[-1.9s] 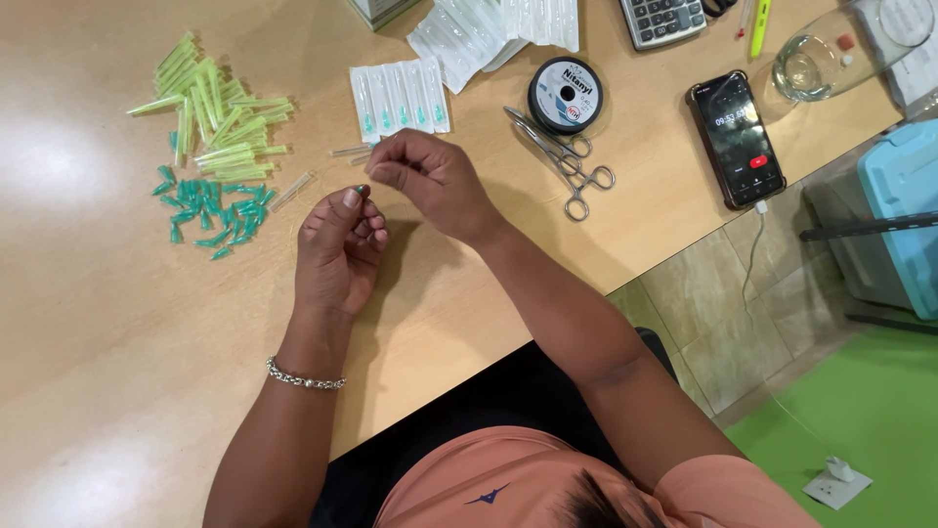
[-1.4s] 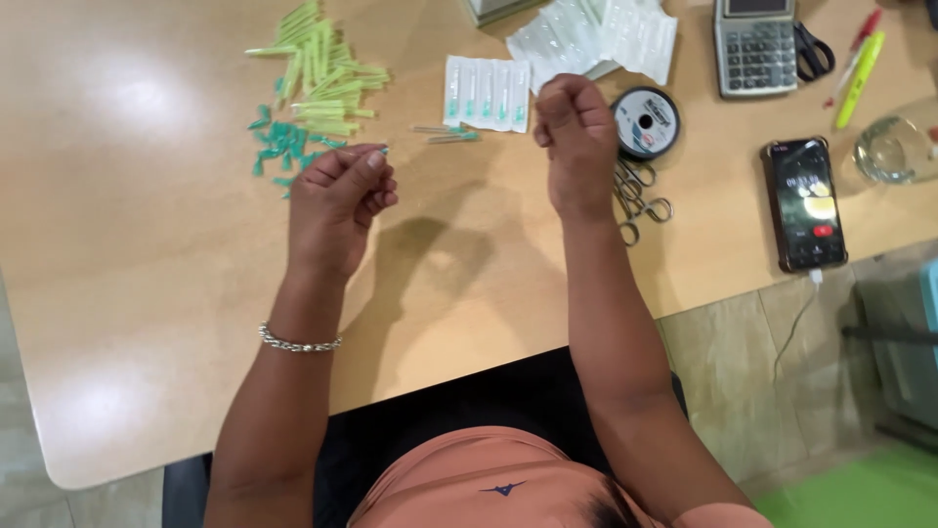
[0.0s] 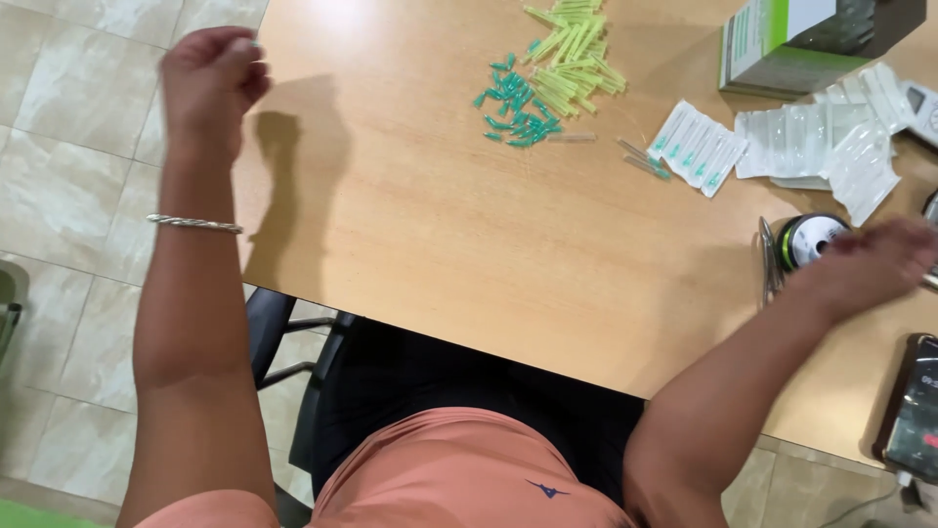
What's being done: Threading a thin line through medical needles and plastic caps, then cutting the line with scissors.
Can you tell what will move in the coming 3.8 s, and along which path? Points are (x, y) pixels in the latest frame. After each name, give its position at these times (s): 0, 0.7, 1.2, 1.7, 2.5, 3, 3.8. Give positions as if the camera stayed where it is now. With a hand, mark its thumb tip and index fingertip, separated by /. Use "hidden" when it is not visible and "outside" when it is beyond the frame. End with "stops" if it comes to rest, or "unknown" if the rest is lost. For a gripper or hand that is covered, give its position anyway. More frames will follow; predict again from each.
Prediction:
thin yellow-green nylon line: hidden (635, 170) (635, 179) (624, 182) (619, 215) stops
left hand: (256, 48)/(254, 35) (605, 171)/(608, 143) (621, 199)/(627, 201) (611, 187)/(610, 180) (613, 215)/(615, 208) stops
right hand: (900, 217)/(905, 224) (639, 183)/(647, 185) (621, 205)/(633, 200) (639, 186)/(639, 181) (637, 190)/(631, 189) (632, 191)/(626, 191) (630, 191)/(621, 194)

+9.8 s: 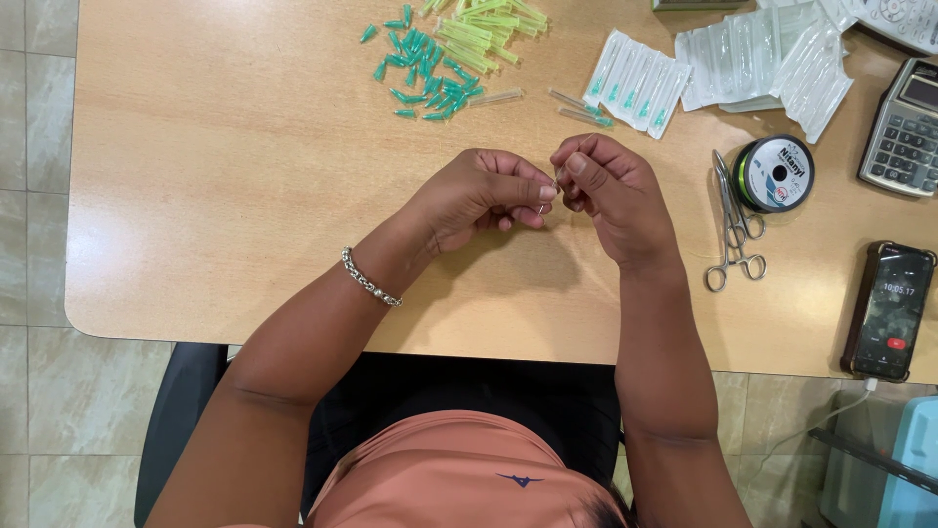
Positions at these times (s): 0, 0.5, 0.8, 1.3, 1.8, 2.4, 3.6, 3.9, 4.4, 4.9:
steel locking forceps: (728, 232) (728, 232) (728, 232) (728, 232) (728, 232) (728, 232) (720, 232) (720, 231) (710, 226) (724, 241)
right hand: (570, 157)/(560, 162) (564, 162)/(559, 166) (561, 165)/(558, 170) (566, 161)/(562, 165) (569, 158)/(565, 165) (558, 178)/(555, 169) (703, 287)/(720, 265) (713, 276)/(730, 257) (695, 276)/(728, 258) (665, 271)/(700, 262)

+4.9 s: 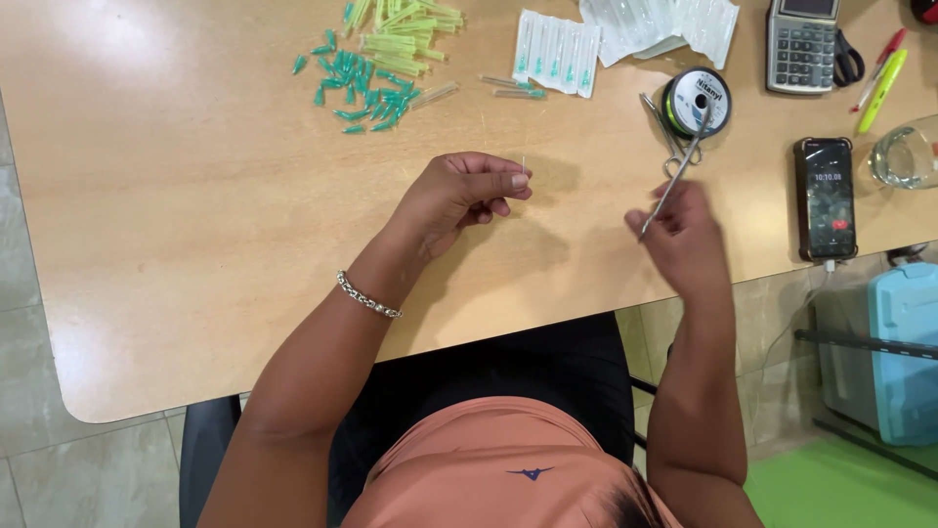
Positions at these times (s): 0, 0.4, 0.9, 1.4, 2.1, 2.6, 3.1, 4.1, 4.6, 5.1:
steel locking forceps: (676, 176) (569, 222) (545, 219) (549, 217) (548, 218) (547, 217) (550, 226) (547, 212) stops
thin yellow-green nylon line: (526, 172) (529, 179) (537, 195) (541, 194) (538, 193) (538, 191) (524, 159) (542, 177) stops
left hand: (526, 182)/(520, 175) (525, 187)/(522, 180) (539, 202)/(535, 189) (538, 204)/(538, 184) (535, 200)/(536, 181) (531, 201)/(533, 186) (523, 165)/(525, 157) (535, 190)/(538, 177) stops
right hand: (632, 216)/(660, 200) (598, 282)/(539, 270) (596, 270)/(521, 272) (599, 265)/(532, 275) (574, 273)/(540, 279) (604, 262)/(532, 278) (623, 281)/(523, 287) (607, 257)/(531, 275) (604, 254)/(538, 274) (581, 264)/(537, 278)

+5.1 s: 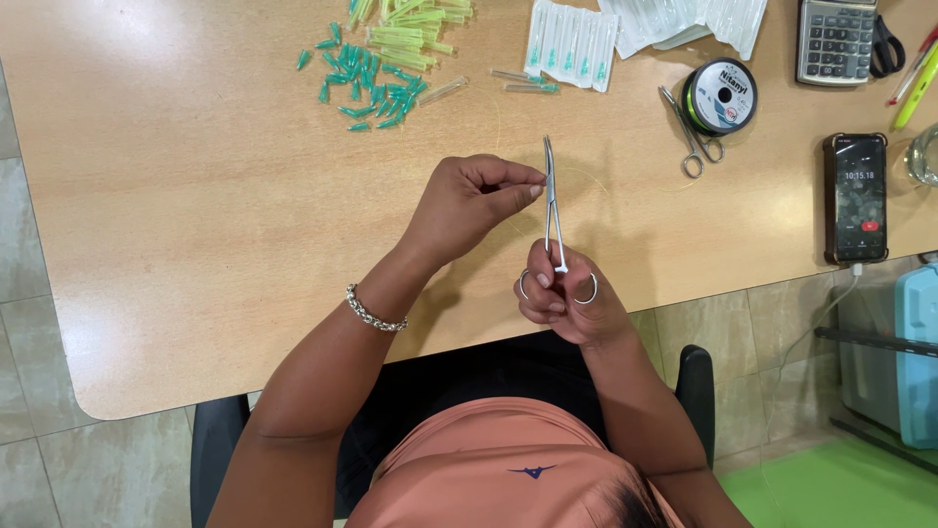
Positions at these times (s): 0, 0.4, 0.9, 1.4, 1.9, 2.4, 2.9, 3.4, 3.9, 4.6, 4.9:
steel locking forceps: (553, 214) (557, 213) (557, 214) (557, 215) (556, 215) (556, 214) (536, 279) (659, 204) (657, 195) (654, 183) (654, 183)
thin yellow-green nylon line: (554, 176) (558, 175) (560, 173) (558, 176) (556, 177) (557, 177) (527, 132) (507, 134) (499, 132) (491, 138) (494, 129)
left hand: (540, 192)/(543, 176) (539, 195)/(544, 179) (537, 196)/(542, 178) (537, 197)/(543, 178) (536, 199)/(542, 178) (535, 199)/(543, 178) (497, 154)/(510, 122) (497, 145)/(501, 129) (493, 148)/(494, 139) (474, 153)/(475, 148) (477, 154)/(478, 149)
right hand: (591, 269)/(545, 280) (618, 258)/(551, 280) (614, 261)/(554, 280) (609, 264)/(555, 281) (611, 258)/(554, 279) (609, 261)/(552, 280) (527, 359)/(521, 333) (648, 255)/(668, 237) (581, 159)/(582, 154) (496, 123)/(510, 123) (509, 108)/(517, 114)

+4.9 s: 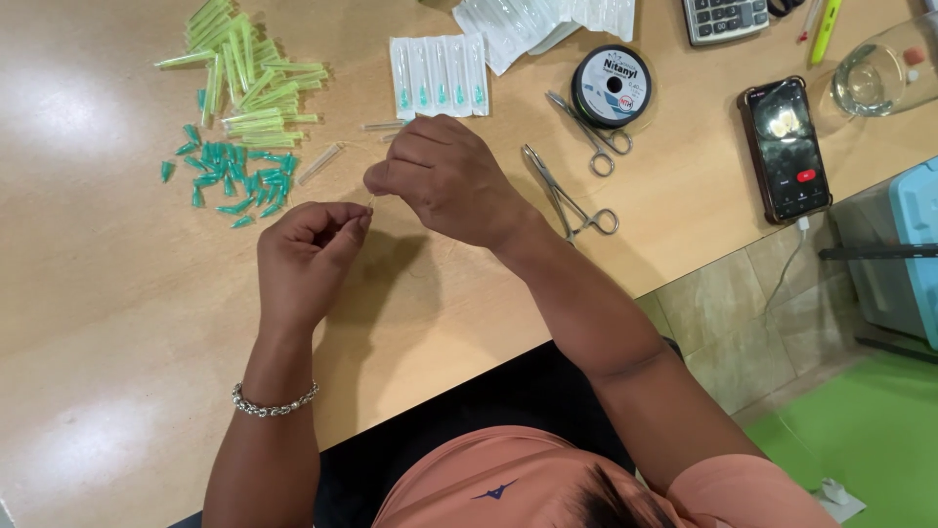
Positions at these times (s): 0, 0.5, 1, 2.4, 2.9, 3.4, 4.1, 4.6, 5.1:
thin yellow-green nylon line: (368, 199) (372, 204) (358, 201) (379, 216) (389, 216) (380, 213) (356, 193) (363, 207) (376, 256)
left hand: (364, 224)/(365, 218) (372, 224)/(374, 214) (325, 209)/(328, 189) (365, 233)/(380, 223) (378, 241)/(387, 220) (379, 237)/(386, 215) (357, 214)/(366, 206) (369, 227)/(370, 207) (373, 255)/(345, 213)
right hand: (368, 182)/(383, 182) (365, 188)/(378, 185) (361, 208)/(371, 197) (368, 210)/(378, 204) (376, 196)/(383, 191) (380, 194)/(382, 193) (373, 197)/(374, 207) (383, 176)/(377, 163) (371, 244)/(366, 236)

